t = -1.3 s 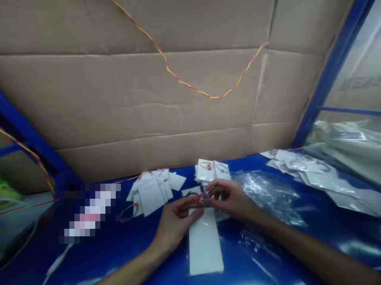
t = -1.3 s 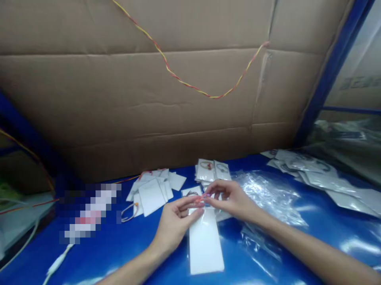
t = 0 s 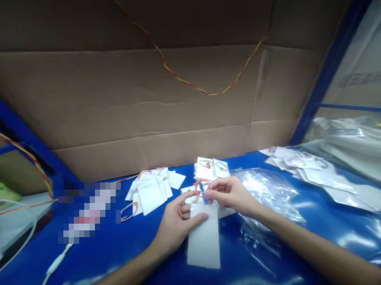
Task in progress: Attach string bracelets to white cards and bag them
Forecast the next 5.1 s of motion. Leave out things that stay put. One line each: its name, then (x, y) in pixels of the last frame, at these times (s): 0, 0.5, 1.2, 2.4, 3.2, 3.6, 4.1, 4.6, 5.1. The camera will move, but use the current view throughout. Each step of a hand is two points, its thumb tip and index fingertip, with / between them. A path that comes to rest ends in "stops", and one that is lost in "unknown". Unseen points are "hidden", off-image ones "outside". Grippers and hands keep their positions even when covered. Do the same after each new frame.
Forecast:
red string bracelet with purple bead: (201, 190) (200, 196) (201, 199) (202, 200) (202, 199) (202, 200) (204, 198) stops
right hand: (205, 193)/(205, 196) (204, 199)/(204, 196) (204, 200)/(201, 200) (206, 199)/(201, 202) (204, 205)/(204, 205) (203, 220)/(203, 208) (205, 207)/(204, 199) (203, 219)/(204, 206) (205, 210)/(206, 198)

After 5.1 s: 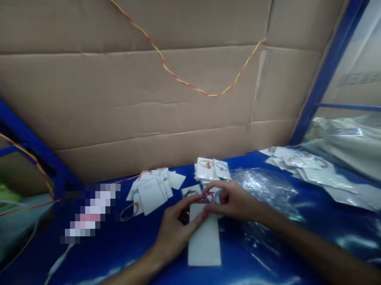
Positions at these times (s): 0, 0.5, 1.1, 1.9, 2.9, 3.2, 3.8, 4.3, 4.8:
red string bracelet with purple bead: (206, 197) (207, 201) hidden hidden (204, 193) (202, 192) (204, 185) (207, 189) (212, 204)
white card in a clear bag: (204, 234) (204, 235) (205, 239) (205, 241) (194, 193) (190, 195) (191, 194) (195, 196) (204, 206)
left hand: (206, 213)/(204, 198) (205, 214)/(202, 197) (207, 216)/(205, 199) (204, 215)/(198, 190) (191, 196)/(192, 198) (189, 199)/(192, 214) (187, 198)/(194, 211) (193, 205)/(196, 217) (204, 217)/(202, 228)
right hand: (205, 210)/(206, 198) (206, 220)/(205, 208) (206, 205)/(206, 212) (214, 227)/(212, 227) (215, 207)/(199, 199) (211, 203)/(201, 196) (213, 192)/(210, 195) (215, 187)/(215, 170) (209, 200)/(212, 206)

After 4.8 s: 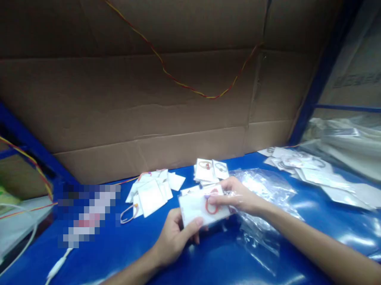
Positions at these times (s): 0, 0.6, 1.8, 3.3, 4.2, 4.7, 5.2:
red string bracelet with purple bead: (212, 205) (213, 225) (208, 221) (204, 216) (202, 218) (201, 218) (203, 213)
white card in a clear bag: (204, 207) (210, 231) (208, 226) (206, 222) (205, 224) (203, 222) (205, 218)
left hand: (204, 218)/(202, 229) (209, 215)/(209, 219) (205, 209)/(205, 210) (194, 199)/(194, 209) (194, 200)/(197, 207) (194, 199)/(197, 206) (201, 205)/(197, 204)
right hand: (208, 201)/(212, 206) (211, 228)/(215, 221) (213, 214)/(217, 208) (208, 189)/(206, 187) (208, 206)/(195, 198) (208, 206)/(197, 189) (208, 209)/(197, 188)

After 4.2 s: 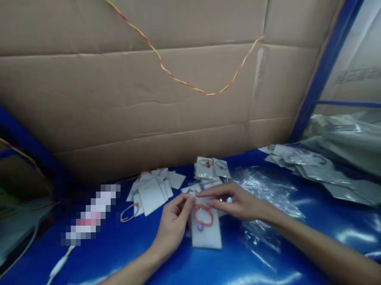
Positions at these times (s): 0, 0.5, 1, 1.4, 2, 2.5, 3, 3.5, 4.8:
red string bracelet with purple bead: (203, 216) (202, 216) (204, 211) (201, 210) (200, 208) (202, 206) (203, 205) (203, 208) (205, 209)
white card in a clear bag: (205, 222) (204, 220) (205, 216) (201, 214) (199, 211) (202, 211) (204, 210) (202, 213) (208, 215)
left hand: (195, 198)/(197, 205) (195, 197)/(197, 204) (202, 203)/(198, 202) (199, 201)/(197, 205) (197, 198)/(194, 203) stops
right hand: (208, 204)/(196, 196) (209, 204)/(197, 187) (208, 207)/(197, 187) (206, 204)/(196, 190) (204, 197)/(196, 200) (204, 193)/(199, 200) (206, 192)/(197, 186) (205, 195)/(193, 188) (204, 195)/(198, 204)

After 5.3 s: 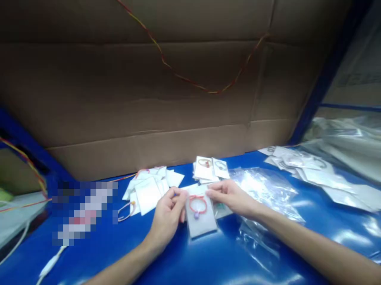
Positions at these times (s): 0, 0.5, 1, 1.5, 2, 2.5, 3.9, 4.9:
red string bracelet with purple bead: (198, 206) (194, 207) (189, 200) (209, 162) (191, 187) hidden (190, 191) (190, 191)
white card in a clear bag: (200, 213) (197, 215) (192, 207) (211, 165) (195, 192) hidden (185, 195) (185, 195)
white card: (148, 195) (148, 195) (148, 195) (148, 195) (148, 195) (149, 201) (138, 182) (178, 217)
clear plastic bag: hidden hidden hidden hidden hidden hidden (231, 148) (182, 220)
left hand: (190, 191)/(186, 200) (190, 190)/(185, 197) (182, 184)/(179, 191) (171, 168)/(172, 166) (164, 204)/(163, 191) (162, 206)/(163, 188) (144, 177)/(142, 179) (180, 209)/(187, 204)
right hand: (206, 192)/(206, 204) (204, 191)/(205, 202) (203, 196)/(200, 194) (221, 167)/(217, 164) (208, 186)/(205, 186) unknown

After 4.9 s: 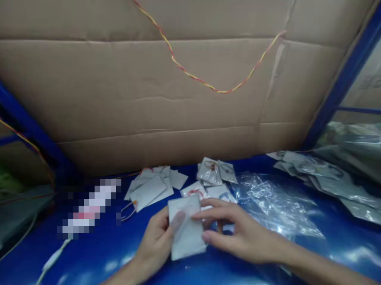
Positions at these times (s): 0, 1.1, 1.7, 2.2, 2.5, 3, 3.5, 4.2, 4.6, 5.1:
white card: hidden (205, 221) (217, 201) (216, 209) (212, 204) (214, 201) (207, 212) (207, 210) (203, 227) (196, 214)
clear plastic bag: (186, 224) (192, 233) (189, 207) (189, 209) (171, 196) (171, 193) (166, 185) (171, 183) (184, 181) (183, 186)
left hand: (183, 211)/(190, 206) (198, 225)/(192, 243) (189, 209)/(191, 220) (185, 205)/(186, 219) (183, 204)/(186, 217) (184, 203)/(184, 205) (186, 205)/(184, 209) (184, 204)/(181, 215) (184, 204)/(180, 220) (187, 210)/(180, 231)
right hand: (204, 238)/(191, 217) (208, 212)/(205, 211) (220, 188)/(217, 179) (218, 200)/(214, 189) (217, 202)/(212, 189) (216, 200)/(211, 187) (210, 215)/(208, 214) (212, 201)/(220, 218) (210, 244)/(226, 249) (205, 251)/(215, 246)

